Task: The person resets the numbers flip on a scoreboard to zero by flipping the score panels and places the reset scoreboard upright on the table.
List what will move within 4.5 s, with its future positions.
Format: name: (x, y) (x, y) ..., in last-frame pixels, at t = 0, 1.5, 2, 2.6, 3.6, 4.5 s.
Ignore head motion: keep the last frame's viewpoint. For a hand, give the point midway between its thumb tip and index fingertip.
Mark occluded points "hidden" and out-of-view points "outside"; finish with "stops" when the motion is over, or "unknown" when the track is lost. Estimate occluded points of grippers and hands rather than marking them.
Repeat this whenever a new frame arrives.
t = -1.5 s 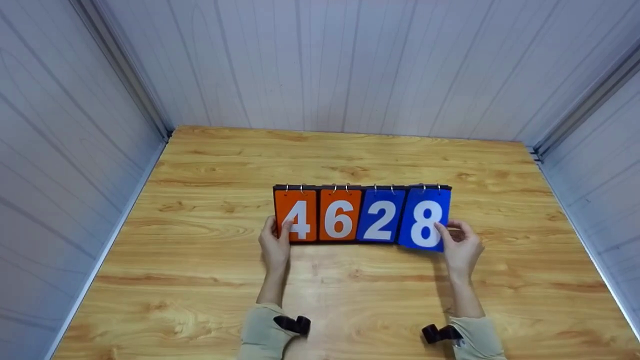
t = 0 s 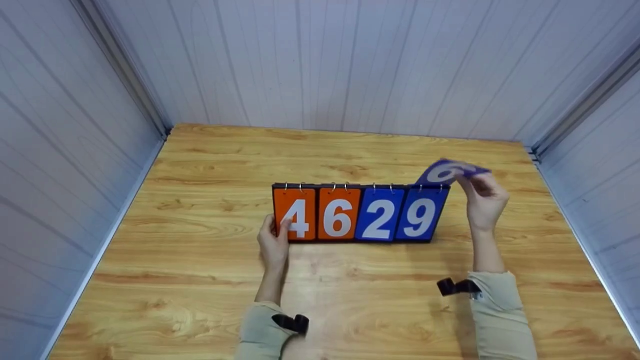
blue number 9 card: (421, 215) (421, 215) (421, 215) (420, 219) (451, 209) (431, 153)
right hand: (458, 174) (445, 195) (434, 212) (428, 222) (460, 204) (441, 152)

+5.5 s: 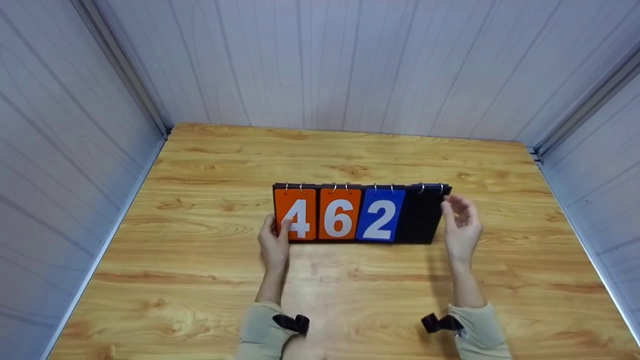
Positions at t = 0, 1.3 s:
right hand: (444, 198) (392, 226)

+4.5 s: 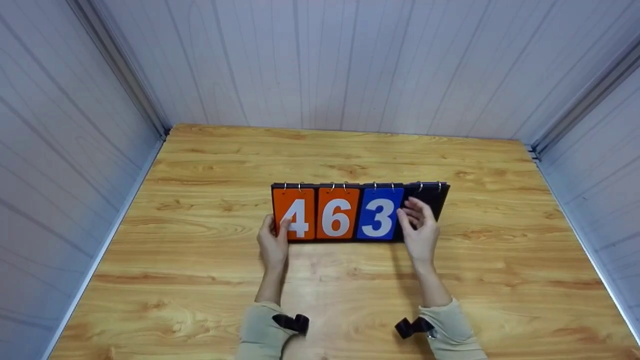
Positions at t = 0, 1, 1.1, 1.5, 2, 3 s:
blue number 3 card: (380, 215) (382, 218) (383, 219) (387, 226) (398, 205) (385, 152)
right hand: (401, 203) (393, 221) (395, 220) (403, 220) (411, 197) (396, 153)

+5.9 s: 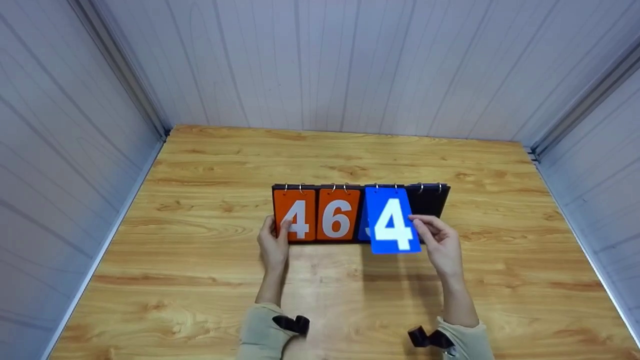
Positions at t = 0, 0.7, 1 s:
blue number 4 card: (392, 220) (398, 165) (392, 153)
right hand: (412, 219) (412, 165) (404, 149)

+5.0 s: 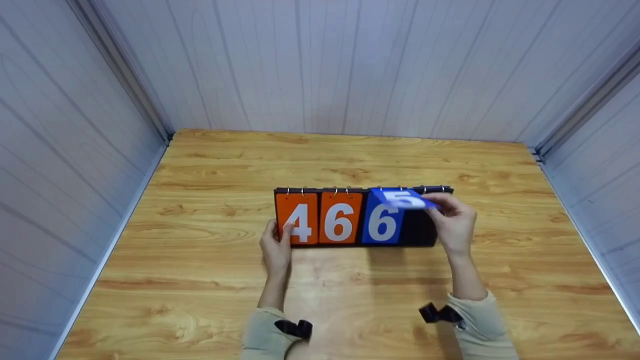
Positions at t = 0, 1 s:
blue number 5 card: (403, 199) (388, 155)
right hand: (420, 198) (400, 152)

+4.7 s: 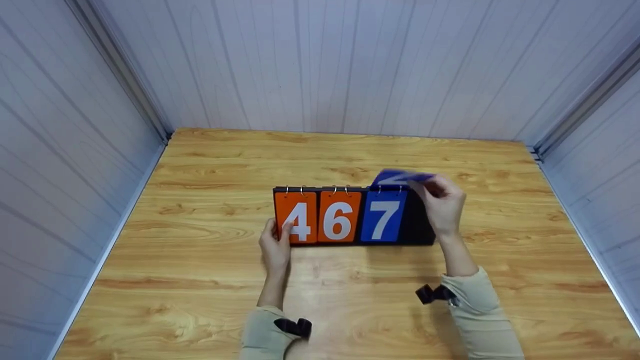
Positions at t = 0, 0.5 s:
blue number 6 card: (402, 178) (393, 154)
right hand: (411, 180) (402, 155)

